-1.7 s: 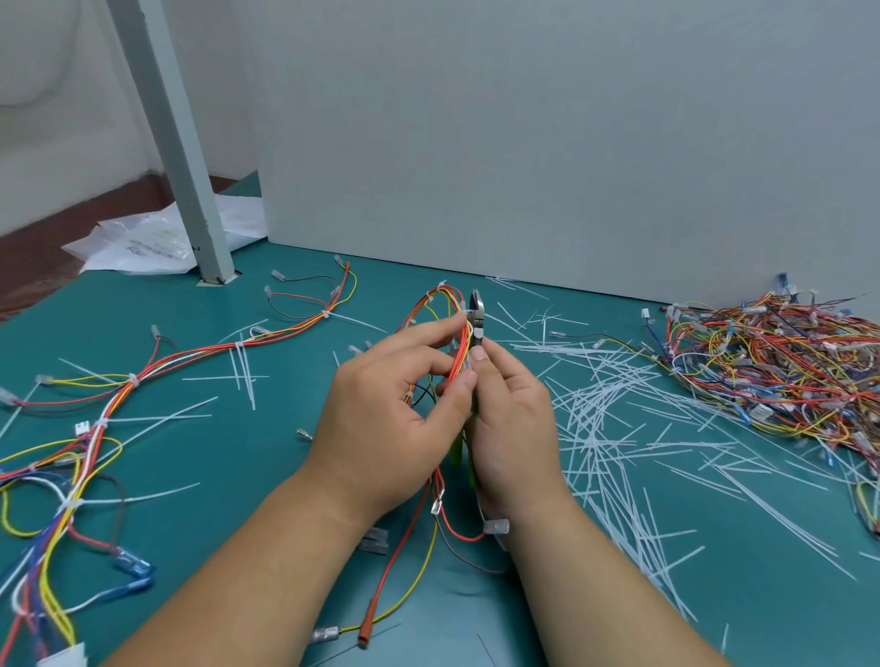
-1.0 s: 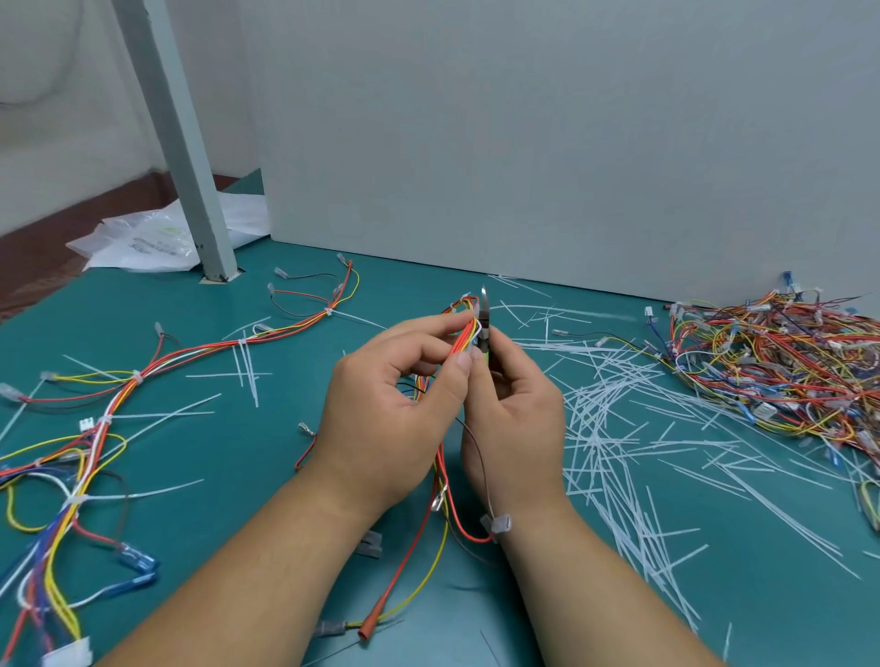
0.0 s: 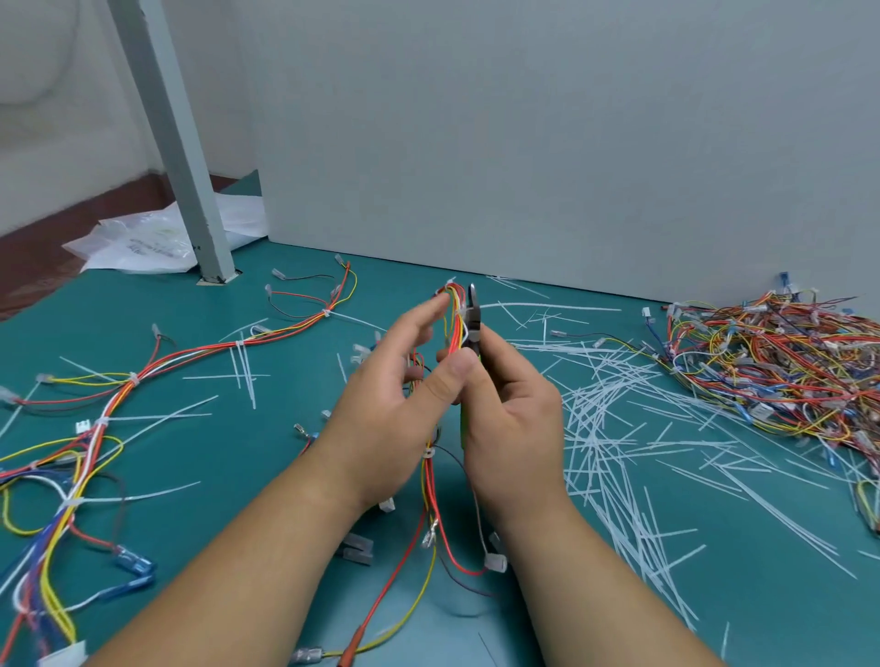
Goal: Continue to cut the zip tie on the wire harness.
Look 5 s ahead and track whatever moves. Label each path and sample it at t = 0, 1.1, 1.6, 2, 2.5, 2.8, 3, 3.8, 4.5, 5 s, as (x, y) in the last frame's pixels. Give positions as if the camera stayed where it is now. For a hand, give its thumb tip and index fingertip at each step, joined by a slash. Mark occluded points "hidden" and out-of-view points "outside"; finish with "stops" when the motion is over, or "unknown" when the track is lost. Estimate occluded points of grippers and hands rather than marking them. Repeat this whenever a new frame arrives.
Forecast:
green-handled wire cutters: (473, 322) (503, 321) (489, 327) (493, 338) (490, 332) (485, 330) (486, 327) (504, 324) (499, 326) (490, 323)
multicolored wire harness: (455, 337) (472, 345) (459, 341) (465, 337) (465, 343) (461, 349) (462, 347) (485, 359) (483, 354) (470, 349)
left hand: (467, 353)/(455, 298) (458, 360)/(479, 335) (450, 351)/(467, 313) (441, 349)/(461, 318) (442, 332)/(450, 306) (476, 364)/(430, 269) (479, 373)/(457, 301) (486, 391)/(478, 382) (486, 372)/(493, 365) (456, 361)/(473, 368)
right hand: (462, 354)/(447, 325) (486, 343)/(463, 338) (477, 345)/(460, 323) (474, 346)/(473, 318) (476, 346)/(458, 326) (476, 341)/(449, 334) (477, 339)/(448, 327) (487, 335)/(469, 337) (476, 340)/(460, 337) (471, 347)/(449, 333)

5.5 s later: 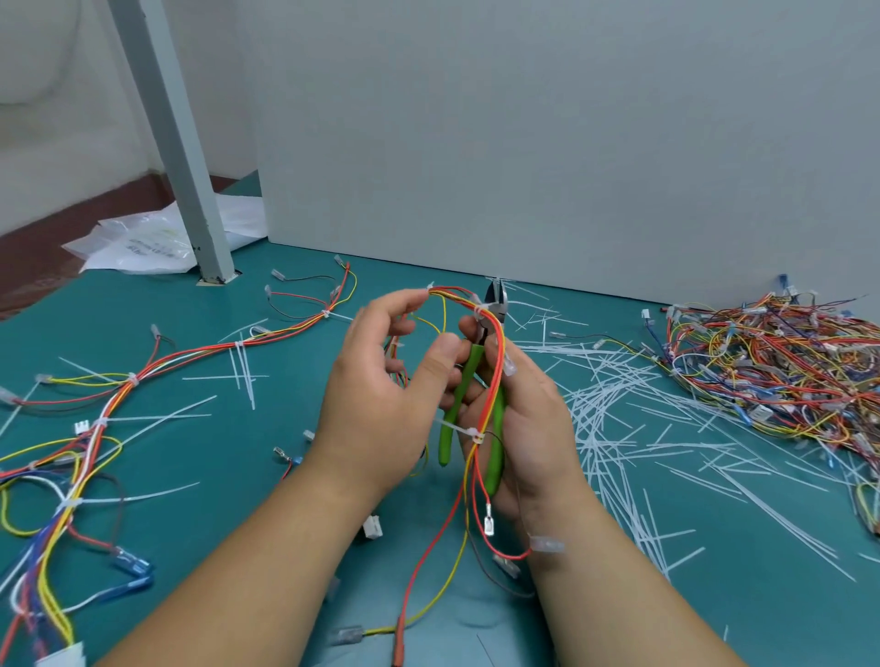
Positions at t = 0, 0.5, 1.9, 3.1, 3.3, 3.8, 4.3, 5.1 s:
green-handled wire cutters: (487, 327) (485, 330) (494, 320) (464, 347) (476, 338) (465, 340) (492, 332) (474, 329)
multicolored wire harness: (498, 355) (497, 357) (478, 369) (474, 368) (497, 368) (484, 371) (449, 368) (455, 368)
left hand: (440, 337)/(435, 292) (432, 354)/(451, 279) (467, 350)/(495, 327) (424, 335)/(426, 272) (445, 331)/(461, 289) (451, 319)/(459, 310) (437, 320)/(448, 309) (437, 317)/(449, 298)
right hand: (471, 339)/(451, 325) (478, 342)/(447, 331) (483, 340)/(457, 334) (456, 344)/(434, 339) (470, 338)/(442, 328) (460, 334)/(436, 328) (494, 339)/(463, 331) (469, 349)/(442, 341)

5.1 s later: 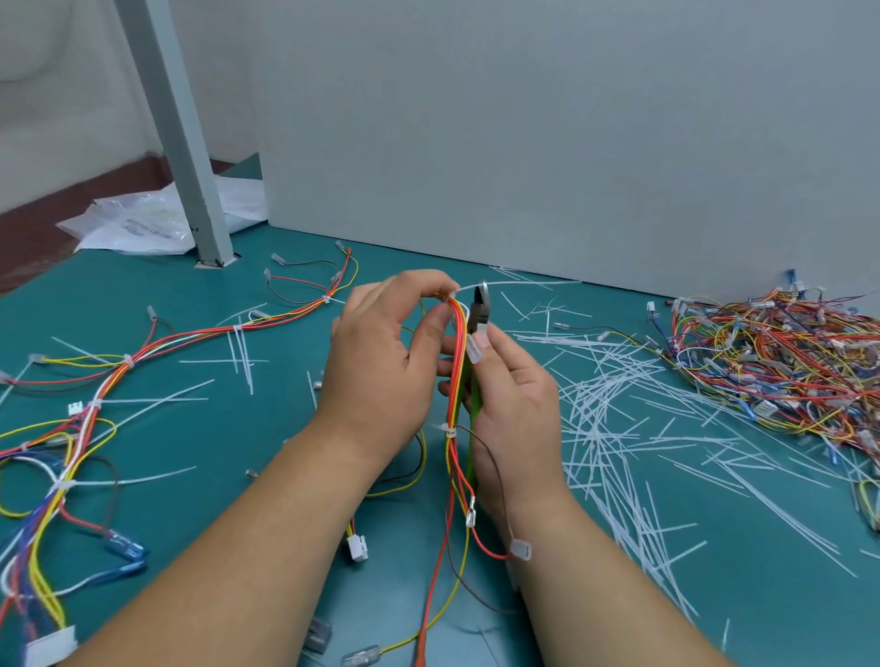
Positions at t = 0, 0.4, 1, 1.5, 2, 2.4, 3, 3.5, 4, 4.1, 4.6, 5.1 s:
green-handled wire cutters: (478, 316) (475, 306) (468, 304) (461, 329) (468, 333) (476, 303) (471, 309) (465, 317) (470, 311) (469, 312) (475, 315) (461, 334)
multicolored wire harness: (459, 355) (468, 361) (468, 362) (482, 359) (498, 360) (481, 361) (460, 364) (444, 361) (457, 365) (456, 367) (448, 415) (427, 452)
left hand: (442, 303)/(455, 283) (449, 309)/(462, 300) (452, 312)/(462, 292) (433, 305)/(444, 296) (444, 300)/(454, 299) (456, 315)/(456, 284) (450, 316)/(459, 306) (443, 316)/(449, 304) (446, 317)/(454, 311) (447, 317)/(453, 309) (475, 329)/(471, 346) (446, 324)/(450, 338)
right hand: (473, 337)/(446, 328) (466, 336)/(445, 313) (461, 337)/(441, 314) (454, 331)/(431, 327) (468, 333)/(447, 312) (467, 331)/(446, 317) (458, 341)/(440, 322) (460, 342)/(434, 327) (462, 339)/(436, 324) (460, 337)/(433, 320) (467, 337)/(453, 308) (444, 363)/(441, 312)

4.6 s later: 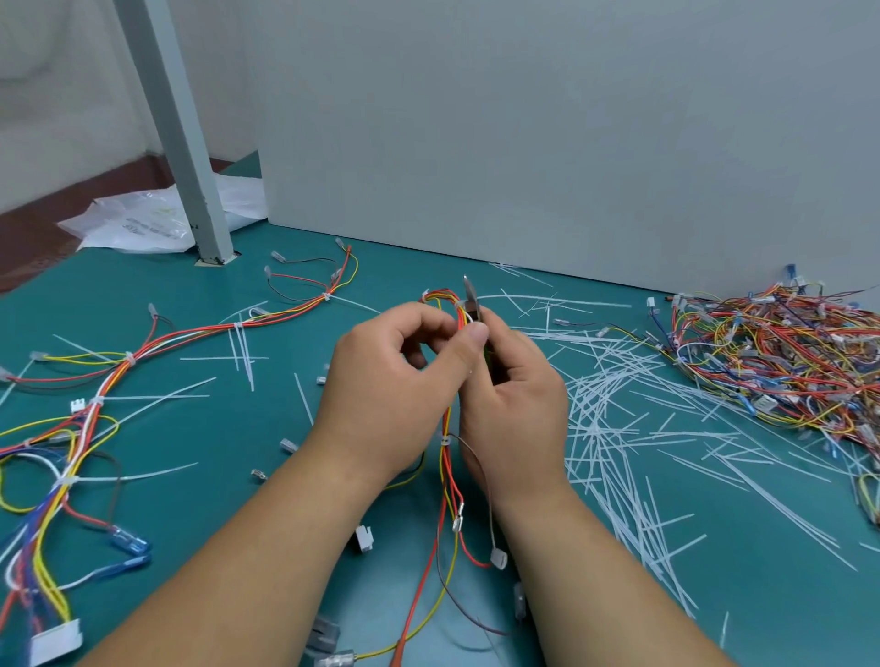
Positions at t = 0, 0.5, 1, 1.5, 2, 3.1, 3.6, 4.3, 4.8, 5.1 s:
green-handled wire cutters: (474, 311) (461, 330) (455, 325) (462, 324) (459, 323) (468, 314) (467, 325) stops
multicolored wire harness: (448, 410) (427, 447) (425, 448) (419, 360) (417, 450) (447, 325) (443, 316) (441, 317) (445, 315) (428, 371)
left hand: (475, 324)/(470, 342) (446, 320)/(450, 334) (434, 319)/(438, 328) (433, 328)/(428, 338) (436, 326)/(436, 331) (457, 328)/(469, 306) (435, 323)/(442, 348) (437, 320)/(446, 340) (450, 320)/(465, 337) (447, 318)/(461, 337)
right hand: (467, 332)/(453, 304) (443, 359)/(440, 308) (443, 342)/(470, 286) (453, 343)/(462, 313) (450, 337)/(456, 371) (459, 333)/(441, 351) (454, 339)/(449, 328) (454, 339)/(447, 343) (457, 335)/(453, 355) (458, 335)/(452, 359)

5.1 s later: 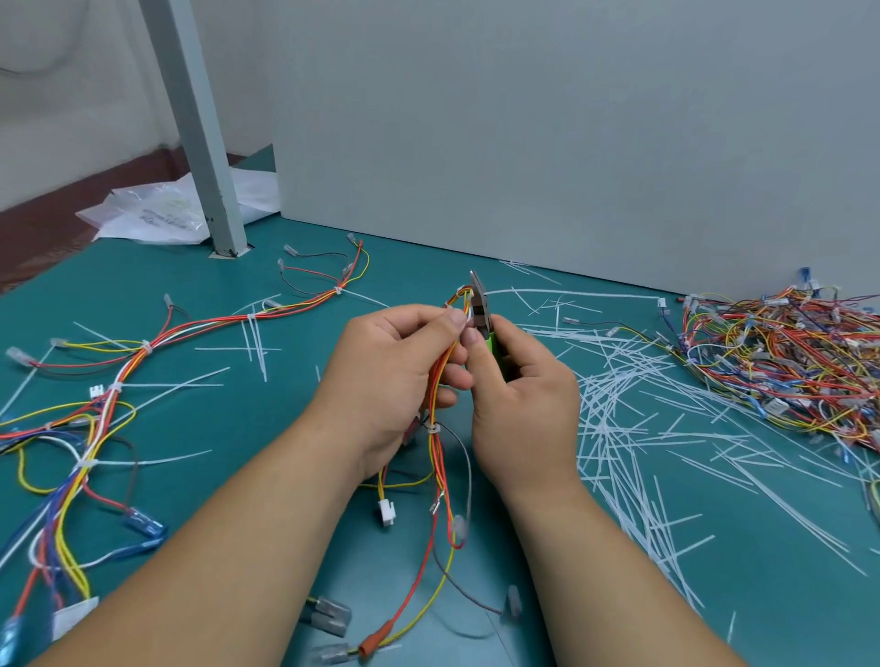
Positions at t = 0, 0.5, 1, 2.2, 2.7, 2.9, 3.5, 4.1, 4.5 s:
multicolored wire harness: (440, 364) (436, 358) (436, 363) (439, 280) (439, 278) (441, 279) (443, 277) (461, 281) (466, 284)
left hand: (460, 313)/(474, 332) (459, 319)/(459, 327) (456, 314)/(460, 323) (443, 300)/(447, 297) (444, 297)/(453, 301) (444, 298)/(450, 301) (447, 295)/(451, 299) (446, 306)/(454, 316) (448, 309)/(460, 313)
right hand: (470, 330)/(464, 354) (471, 332)/(465, 349) (468, 333)/(460, 351) (471, 330)/(441, 335) (459, 336)/(438, 345) (465, 334)/(439, 338) (483, 327)/(449, 323) (463, 332)/(441, 339) (471, 325)/(446, 335)

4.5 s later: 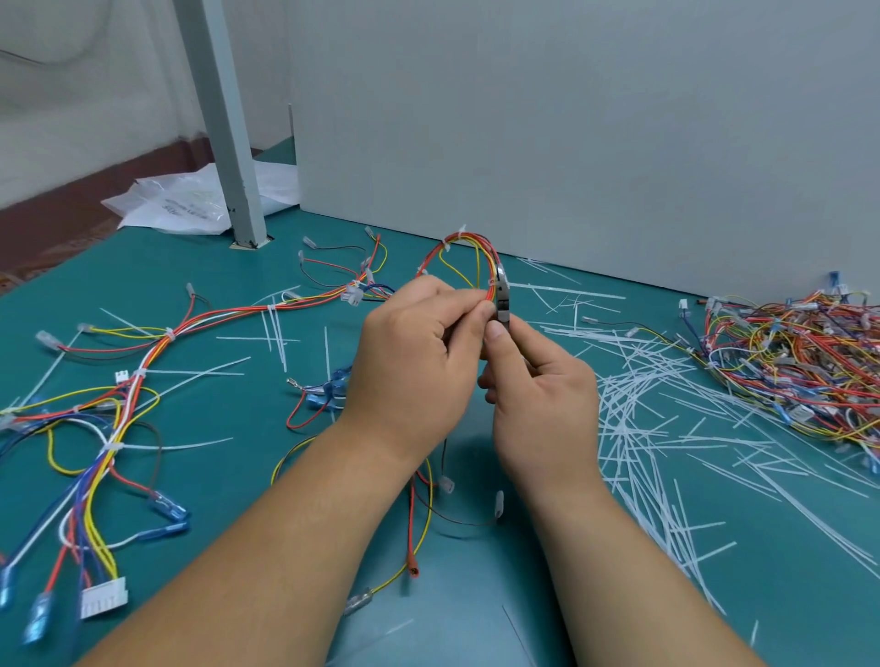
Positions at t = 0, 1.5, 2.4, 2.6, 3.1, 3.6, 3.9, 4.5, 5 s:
green-handled wire cutters: (502, 311) (550, 308) (591, 355) (596, 353) (567, 355) (573, 350) (578, 350) (544, 333) (516, 333)
multicolored wire harness: (491, 279) (490, 291) (543, 344) (535, 343) (477, 275) (512, 332) (514, 333) (498, 325) (474, 270)
left hand: (472, 303)/(483, 308) (473, 307)/(484, 311) (516, 390)/(517, 374) (498, 399)/(500, 384) (459, 317)/(461, 304) (473, 295)/(482, 326) (435, 269)/(469, 316) (480, 332)/(483, 366) (425, 269)/(423, 295)
right hand: (495, 321)/(469, 330) (526, 312)/(510, 336) (591, 315)/(589, 327) (589, 316)/(590, 323) (564, 306)/(537, 326) (567, 310)/(561, 326) (577, 310)/(569, 328) (494, 321)/(499, 326) (476, 333)/(465, 341)

